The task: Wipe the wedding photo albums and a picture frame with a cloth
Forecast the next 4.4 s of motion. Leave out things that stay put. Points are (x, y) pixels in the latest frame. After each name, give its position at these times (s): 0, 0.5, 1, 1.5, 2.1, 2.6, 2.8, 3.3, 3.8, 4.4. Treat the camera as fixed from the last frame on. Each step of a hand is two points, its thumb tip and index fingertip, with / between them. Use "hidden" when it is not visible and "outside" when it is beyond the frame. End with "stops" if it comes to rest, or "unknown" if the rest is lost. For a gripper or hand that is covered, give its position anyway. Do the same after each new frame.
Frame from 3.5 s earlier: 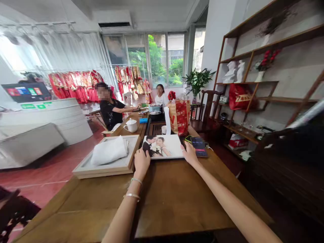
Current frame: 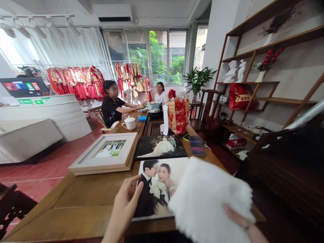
white folded cloth: (210, 201) (204, 185) (248, 180) (208, 187) (189, 168) (196, 188) (186, 164) (192, 212) (171, 176) (190, 176)
left hand: (144, 184)/(143, 179) (144, 182)/(144, 174) (148, 188)/(152, 175) (147, 189)/(150, 174) (146, 189)/(150, 174) (146, 190)/(150, 175) (146, 191)/(150, 176) (146, 191)/(151, 177) (146, 191)/(149, 176) (142, 186)/(146, 174)
right hand: (232, 196)/(211, 201) (211, 176)/(201, 175) (241, 179)/(243, 173) (214, 200)/(202, 182) (188, 184)/(174, 167) (197, 208)/(177, 185) (185, 179)/(172, 162) outside/(171, 212) (167, 198)/(155, 176) (186, 194)/(173, 174)

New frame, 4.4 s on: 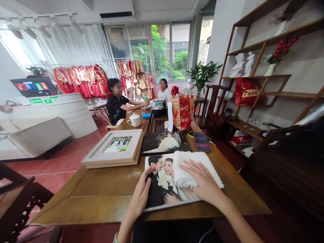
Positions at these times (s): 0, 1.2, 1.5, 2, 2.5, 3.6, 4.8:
white folded cloth: (196, 169) (201, 177) (203, 185) (155, 161) (177, 167) (176, 184) (204, 190)
left hand: (151, 177)/(154, 167) (158, 183)/(159, 171) (157, 184)/(157, 168) (156, 186)/(156, 172) (148, 177)/(148, 164) (153, 182)/(144, 163) (154, 182)/(155, 168)
right hand: (193, 186)/(179, 168) (206, 198)/(184, 175) (213, 206)/(184, 184) (155, 171)/(145, 164) (176, 185)/(162, 169) (177, 207)/(158, 191) (209, 207)/(188, 185)

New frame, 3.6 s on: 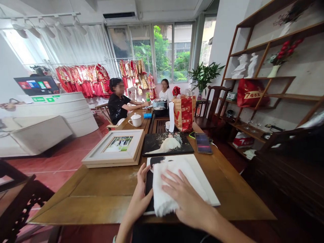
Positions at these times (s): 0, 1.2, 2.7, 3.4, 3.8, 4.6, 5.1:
white folded cloth: (177, 186) (206, 193) (190, 156) (193, 167) (194, 181) (182, 171) (207, 179)
left hand: (155, 183)/(145, 164) (155, 183)/(156, 169) (156, 183)/(158, 168) (158, 183)/(159, 169) (157, 183)/(158, 169) (155, 184)/(156, 169) (153, 182)/(156, 170)
right hand: (178, 211)/(159, 193) (212, 211)/(190, 188) (191, 170)/(178, 156) (198, 185)/(179, 166) (198, 202)/(177, 177) (186, 191)/(164, 171) (212, 198)/(187, 177)

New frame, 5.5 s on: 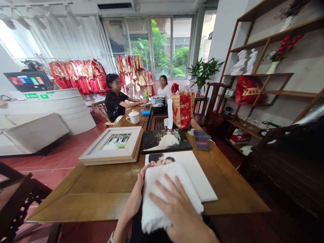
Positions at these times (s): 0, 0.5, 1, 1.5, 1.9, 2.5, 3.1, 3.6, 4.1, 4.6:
white folded cloth: (170, 196) (205, 177) (151, 161) (202, 174) (202, 183) (190, 192) (195, 160) (194, 198) (184, 159) (195, 188)
left hand: (139, 173)/(151, 164) (159, 188)/(157, 169) (157, 190)/(157, 178) (157, 187)/(160, 177) (157, 186)/(160, 175) (159, 186)/(160, 174) (158, 187)/(161, 176) (159, 187)/(159, 171) stops
right hand: (168, 223)/(150, 194) (203, 192)/(184, 172) (150, 172)/(142, 169) (205, 189)/(185, 172) (207, 203)/(185, 183) (196, 219)/(170, 188) (189, 175)/(179, 159) (204, 214)/(183, 197) (181, 176)/(170, 159) (200, 211)/(177, 185)

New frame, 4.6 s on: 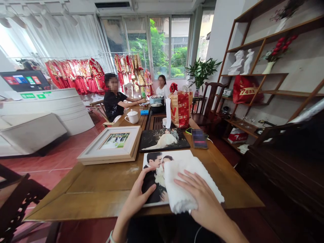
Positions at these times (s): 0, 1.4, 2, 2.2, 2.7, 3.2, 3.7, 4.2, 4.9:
white folded cloth: (191, 184) (182, 156) (187, 186) (184, 165) (187, 175) (189, 182) (191, 164) (190, 182) (195, 181)
right hand: (195, 206)/(174, 181) (177, 169)/(169, 155) (194, 209)/(170, 183) (187, 183)/(169, 164) (190, 197)/(169, 172) (194, 206)/(170, 180) (191, 180)/(175, 161) (195, 206)/(172, 177) (201, 205)/(176, 178)

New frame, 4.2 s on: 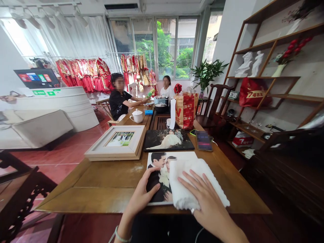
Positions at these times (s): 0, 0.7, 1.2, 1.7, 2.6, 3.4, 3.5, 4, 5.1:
white folded cloth: (196, 183) (201, 182) (180, 183) (190, 188) (171, 151) (196, 164) (194, 157) (200, 179) (202, 190)
left hand: (159, 183)/(160, 169) (160, 183)/(160, 169) (147, 173)/(154, 163) (159, 179)/(158, 166) (159, 182)/(164, 175) (158, 182)/(161, 172) (158, 182)/(161, 172) (157, 180)/(162, 173) (157, 180)/(161, 173)
right hand: (201, 207)/(178, 177) (207, 207)/(182, 178) (178, 210)/(163, 179) (193, 213)/(171, 185) (173, 163)/(164, 153) (199, 178)/(184, 162) (194, 169)/(182, 155) (208, 202)/(183, 178) (207, 216)/(184, 185)

